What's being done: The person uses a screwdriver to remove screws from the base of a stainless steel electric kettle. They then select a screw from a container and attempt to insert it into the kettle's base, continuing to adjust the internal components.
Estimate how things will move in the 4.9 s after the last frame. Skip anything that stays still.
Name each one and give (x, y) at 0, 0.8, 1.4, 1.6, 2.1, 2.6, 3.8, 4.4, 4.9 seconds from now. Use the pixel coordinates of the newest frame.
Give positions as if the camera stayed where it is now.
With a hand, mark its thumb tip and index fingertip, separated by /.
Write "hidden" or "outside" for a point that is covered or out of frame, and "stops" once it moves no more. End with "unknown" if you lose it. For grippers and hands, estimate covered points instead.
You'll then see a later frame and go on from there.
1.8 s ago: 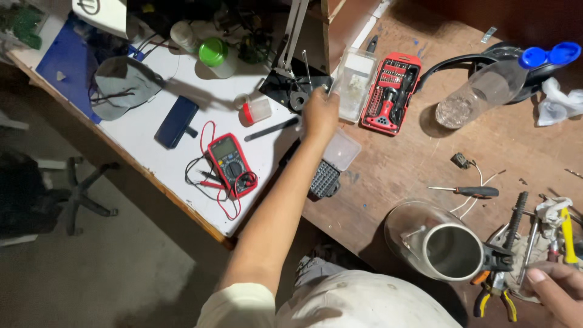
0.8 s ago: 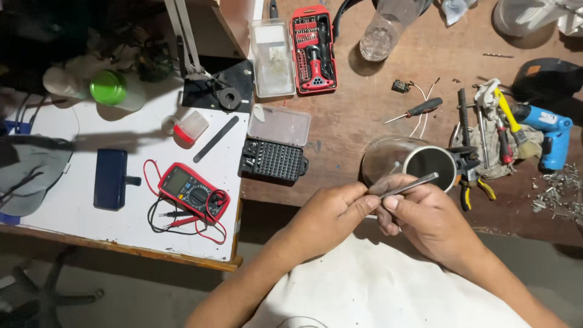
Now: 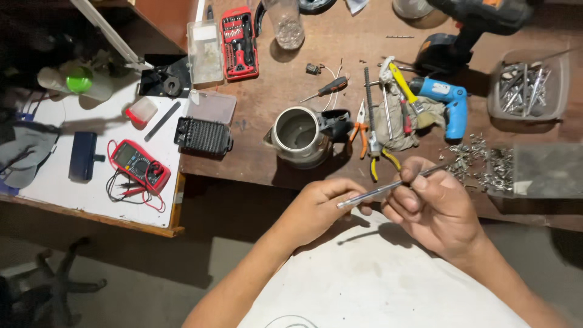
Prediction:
stainless steel electric kettle: (304, 137) (304, 137) (304, 137) (304, 137) (304, 137) (314, 145) (308, 146) stops
long silver metal rod tool: (394, 185) (443, 186) (494, 182) (481, 181) (476, 176) (476, 161) (304, 137) (295, 141) (287, 140)
left hand: (364, 201)/(371, 205) (421, 191)/(425, 188) (379, 177)/(383, 176) (381, 179)/(384, 178) (393, 185)/(395, 182) (326, 115)/(312, 136) (267, 141)/(257, 156) stops
right hand: (414, 180)/(406, 178) (423, 185)/(420, 179) (515, 176)/(482, 176) (504, 174)/(472, 177) (468, 167)/(442, 171) (474, 152)/(449, 155) (295, 143)/(298, 142) (287, 147)/(290, 146) (280, 145)/(283, 146)

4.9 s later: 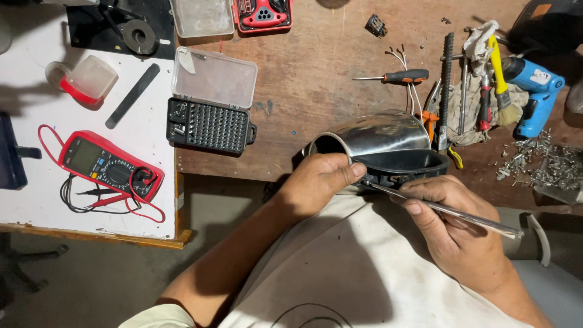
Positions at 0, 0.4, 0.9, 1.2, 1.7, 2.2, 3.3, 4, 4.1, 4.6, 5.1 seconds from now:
stainless steel electric kettle: (380, 149) (380, 149) (379, 150) (380, 150) (383, 148) (388, 150) (392, 145) (399, 144) stops
long silver metal rod tool: (442, 209) (440, 207) (437, 215) (442, 217) (441, 215) (438, 215) (453, 208) (478, 196) (479, 196) (474, 192) (471, 71)
left hand: (362, 166)/(343, 185) (365, 168)/(345, 188) (364, 168)/(336, 189) (363, 171)/(351, 189) (361, 169)/(341, 185) (361, 169)/(344, 186) (365, 183)/(345, 183) (363, 176)/(355, 166) (363, 178)/(351, 164) (369, 179)/(372, 178) (364, 177)/(368, 175)
right hand: (412, 201)/(406, 196) (409, 198)/(406, 192) (404, 208)/(402, 200) (407, 207)/(400, 200) (404, 208)/(402, 202) (403, 209)/(397, 200) (416, 206)/(407, 200) (443, 193)/(433, 186) (442, 191)/(431, 184) (442, 192)/(432, 185) (461, 97)/(467, 109)

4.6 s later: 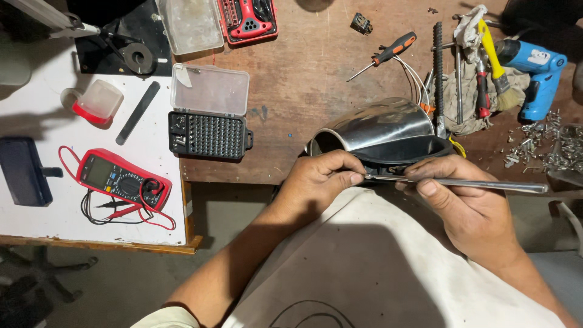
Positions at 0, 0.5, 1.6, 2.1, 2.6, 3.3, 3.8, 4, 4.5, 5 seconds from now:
stainless steel electric kettle: (383, 138) (381, 140) (376, 139) (385, 143) (384, 129) stops
long silver metal rod tool: (455, 182) (453, 62) (413, 7) stops
black and orange screwdriver: (388, 53) (388, 53) (407, 47) (554, 240) (528, 189) (554, 201) (544, 187) (543, 185) (560, 204) (544, 206)
left hand: (358, 176)/(361, 175) (353, 175)/(357, 172) (353, 175)/(354, 172) (363, 178)/(364, 177) (367, 166)/(369, 166) (372, 167)/(373, 166) (375, 169)/(373, 161) (377, 171)/(374, 161) (373, 171)/(368, 163) (373, 171)/(369, 164)
right hand: (427, 184)/(419, 178) (447, 88)/(456, 99) (426, 64)/(427, 38) (505, 211)/(513, 175) (488, 180)/(490, 147) (497, 190)/(492, 154) (501, 177)/(498, 142) (504, 174)/(503, 140) (494, 174)/(487, 143) (492, 179)/(482, 149)

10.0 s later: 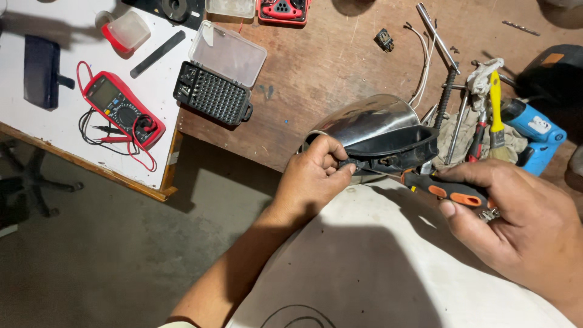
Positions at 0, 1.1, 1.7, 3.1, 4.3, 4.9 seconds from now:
black and orange screwdriver: (434, 186) (440, 169) (440, 166) (440, 180) (443, 185) (441, 114)
left hand: (352, 169)/(340, 166) (353, 169)/(343, 168) (353, 168)/(343, 167) (355, 172)/(342, 167) (349, 168)/(341, 165) (335, 149)/(331, 144)
right hand: (447, 202)/(447, 176) (458, 175)/(454, 162) (459, 173)/(454, 159) (451, 196)/(452, 171) (447, 207)/(452, 174) (428, 161)/(436, 135)

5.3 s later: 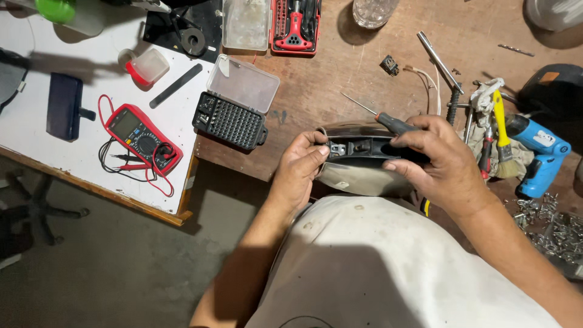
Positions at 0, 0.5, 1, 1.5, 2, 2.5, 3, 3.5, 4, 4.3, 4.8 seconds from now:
stainless steel electric kettle: (366, 159) (350, 140) (351, 137) (354, 132) (355, 130) (345, 117) (350, 126) (357, 133) (388, 148) (386, 161) (384, 175)
long silver metal rod tool: (441, 62) (441, 62) (441, 62) (439, 60) (433, 67) (337, 108) (403, 78) (422, 102) (425, 74) (420, 69) (420, 69)
black and orange screwdriver: (392, 123) (365, 102) (413, 120) (420, 97) stops
left hand: (326, 149)/(323, 142) (319, 131)/(327, 121) (307, 128)/(317, 120) (313, 121)/(324, 110) (315, 116)/(325, 108) (316, 115)/(326, 108) (321, 118)/(330, 111) (346, 134)/(353, 129) (367, 156)/(370, 149) (368, 160)/(373, 152) (373, 148)/(382, 144)
right hand: (389, 167)/(395, 141) (385, 138)/(388, 130) (426, 147)/(424, 138) (444, 70)/(451, 62) (404, 80)/(417, 77) (329, 119)/(333, 112) (393, 92)/(398, 99) (416, 107)/(416, 111) (417, 75)/(426, 78) (420, 92)/(422, 80) (389, 158)/(381, 148)

